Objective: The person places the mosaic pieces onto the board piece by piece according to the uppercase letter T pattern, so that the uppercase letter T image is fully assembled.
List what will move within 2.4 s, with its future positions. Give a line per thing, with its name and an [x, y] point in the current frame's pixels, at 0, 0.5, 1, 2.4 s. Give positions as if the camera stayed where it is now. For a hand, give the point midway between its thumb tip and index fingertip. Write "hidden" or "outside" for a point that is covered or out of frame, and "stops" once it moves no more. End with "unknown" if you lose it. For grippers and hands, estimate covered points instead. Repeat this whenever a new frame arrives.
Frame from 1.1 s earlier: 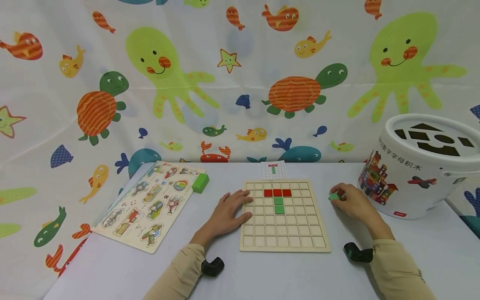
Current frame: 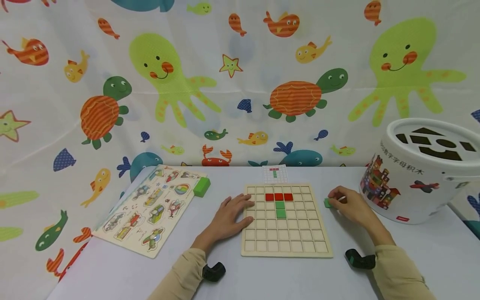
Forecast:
green square mosaic tile: [328, 203] [323, 203] [321, 203] [292, 217]
right hand: [326, 200] [323, 200] [319, 199] [289, 215]

